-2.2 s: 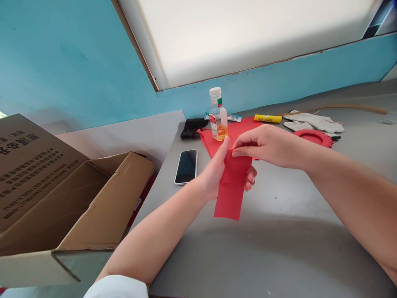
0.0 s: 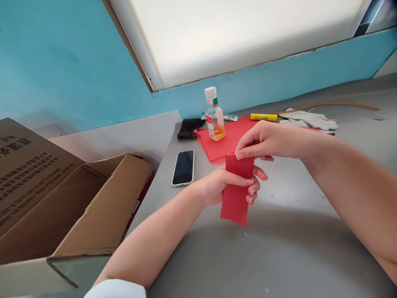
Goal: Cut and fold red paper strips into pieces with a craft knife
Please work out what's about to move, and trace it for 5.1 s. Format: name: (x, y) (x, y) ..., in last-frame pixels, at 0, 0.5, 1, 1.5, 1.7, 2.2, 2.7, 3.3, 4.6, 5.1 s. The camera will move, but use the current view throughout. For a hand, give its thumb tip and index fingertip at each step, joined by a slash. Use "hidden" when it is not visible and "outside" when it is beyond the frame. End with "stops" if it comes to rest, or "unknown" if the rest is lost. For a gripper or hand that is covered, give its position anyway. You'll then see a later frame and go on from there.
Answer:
red paper strip: (236, 190) (238, 181) (238, 179) (238, 180) (237, 180) (242, 166) (229, 143) (231, 142) (225, 136) (225, 130)
left hand: (257, 183)/(265, 179) (252, 166)/(265, 163) (251, 164)/(260, 164) (252, 166)/(257, 169) (255, 167)/(258, 171) (241, 158)/(248, 162) (226, 138)/(229, 134) (226, 141)/(224, 131) (212, 144)/(219, 138) (220, 136)/(215, 123)
right hand: (240, 156)/(241, 165) (239, 148)/(240, 155) (241, 147)/(242, 156) (230, 150)/(229, 157) (227, 148)/(229, 156) (237, 127)/(236, 135) (232, 134)/(236, 135) (237, 133)/(232, 131) (240, 115)/(230, 127) (235, 125)/(233, 125)

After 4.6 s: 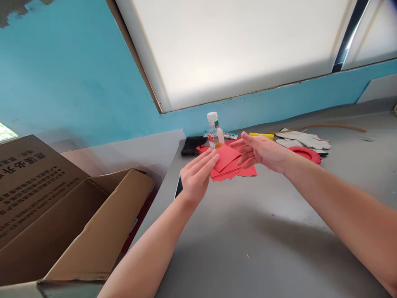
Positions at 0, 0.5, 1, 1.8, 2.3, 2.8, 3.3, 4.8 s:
red paper strip: (226, 156) (225, 151) (224, 153) (225, 173) (225, 172) stops
left hand: (214, 163)/(220, 158) (221, 156)/(216, 144) (218, 159)/(218, 149) (233, 180)/(239, 168) (232, 180)/(238, 166) (229, 178)/(238, 176) (235, 174)/(239, 173) (236, 172)/(240, 171)
right hand: (237, 139)/(230, 148) (233, 147)/(232, 147) (238, 145)/(231, 146) (235, 151)/(225, 147) (236, 150)/(227, 145) (235, 152)/(229, 149) (237, 151)/(238, 155) (238, 155)/(237, 158)

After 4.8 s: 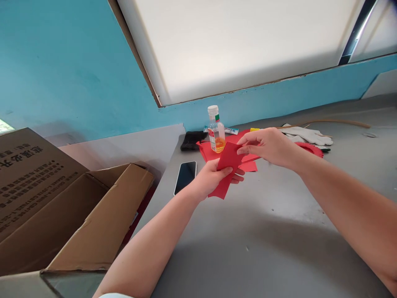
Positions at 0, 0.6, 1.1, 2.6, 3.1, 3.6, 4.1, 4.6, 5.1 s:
red paper strip: (228, 166) (228, 176) (220, 175) (236, 150) (233, 146) (228, 146) (231, 145) (230, 143) (228, 147)
left hand: (237, 167)/(241, 166) (232, 170)/(235, 174) (224, 163)/(223, 161) (225, 154)/(226, 153) (226, 153)/(227, 151) (225, 151)/(226, 148) (219, 148)/(226, 149) (225, 151)/(227, 146) (225, 153)/(228, 149)
right hand: (240, 150)/(239, 153) (240, 162)/(248, 162) (233, 159)/(232, 164) (244, 151)/(240, 150) (244, 132)/(236, 133) (241, 137)/(245, 134) (246, 135)/(249, 135) (242, 133)/(242, 133) (240, 137)/(240, 139)

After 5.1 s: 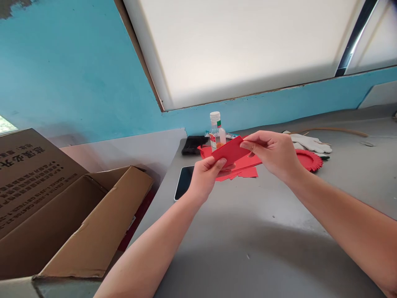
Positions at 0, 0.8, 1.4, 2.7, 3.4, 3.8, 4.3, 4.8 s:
red paper strip: (230, 152) (232, 159) (252, 199) (249, 196) (247, 198) stops
left hand: (227, 158)/(230, 155) (221, 154)/(227, 161) (249, 232)/(254, 205) (255, 246)/(255, 209) (269, 248)/(260, 210) (268, 245)/(260, 210) (268, 244)/(260, 209) unknown
right hand: (241, 144)/(242, 145) (240, 157)/(245, 157) (255, 195)/(249, 193) (262, 190)/(254, 183) (254, 195)/(251, 196) (255, 195)/(249, 189) (250, 196)/(245, 191) (250, 193)/(252, 194)

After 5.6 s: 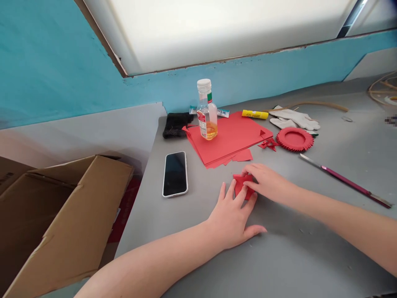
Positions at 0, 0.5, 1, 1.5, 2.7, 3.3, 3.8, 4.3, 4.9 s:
craft knife with purple handle: (345, 180) (345, 180) (345, 180) (345, 180) (306, 207) (268, 198) (266, 197) (264, 196) (260, 192)
left hand: (270, 233)/(258, 194) (271, 233)/(258, 193) (245, 201)/(247, 192) (251, 194)/(242, 191) (247, 192)/(244, 188) (248, 197)/(247, 187) (247, 198)/(253, 191) (243, 196)/(253, 191) (241, 195)/(253, 190)
right hand: (248, 181)/(244, 179) (250, 180)/(245, 179) (249, 175)/(240, 170) (250, 194)/(243, 178) (326, 223)/(301, 205) (303, 220)/(273, 199) (300, 220)/(273, 200) (300, 219)/(271, 198) (293, 213)/(265, 192)

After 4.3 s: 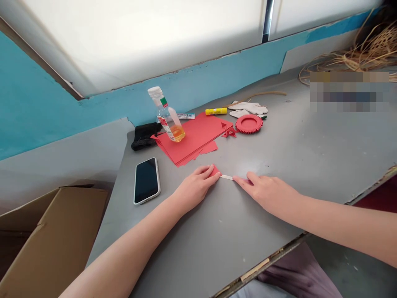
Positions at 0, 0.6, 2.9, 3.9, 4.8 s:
craft knife with purple handle: (231, 178) (227, 175) (239, 191) (241, 189) (235, 185)
left hand: (211, 182)/(221, 176) (210, 182)/(220, 175) (215, 185)/(210, 184) (215, 185)/(209, 183) (217, 185)/(215, 184)
right hand: (260, 188)/(237, 178) (255, 184)/(232, 174) (280, 200)/(247, 189) (282, 201)/(249, 189) (270, 199)/(242, 185)

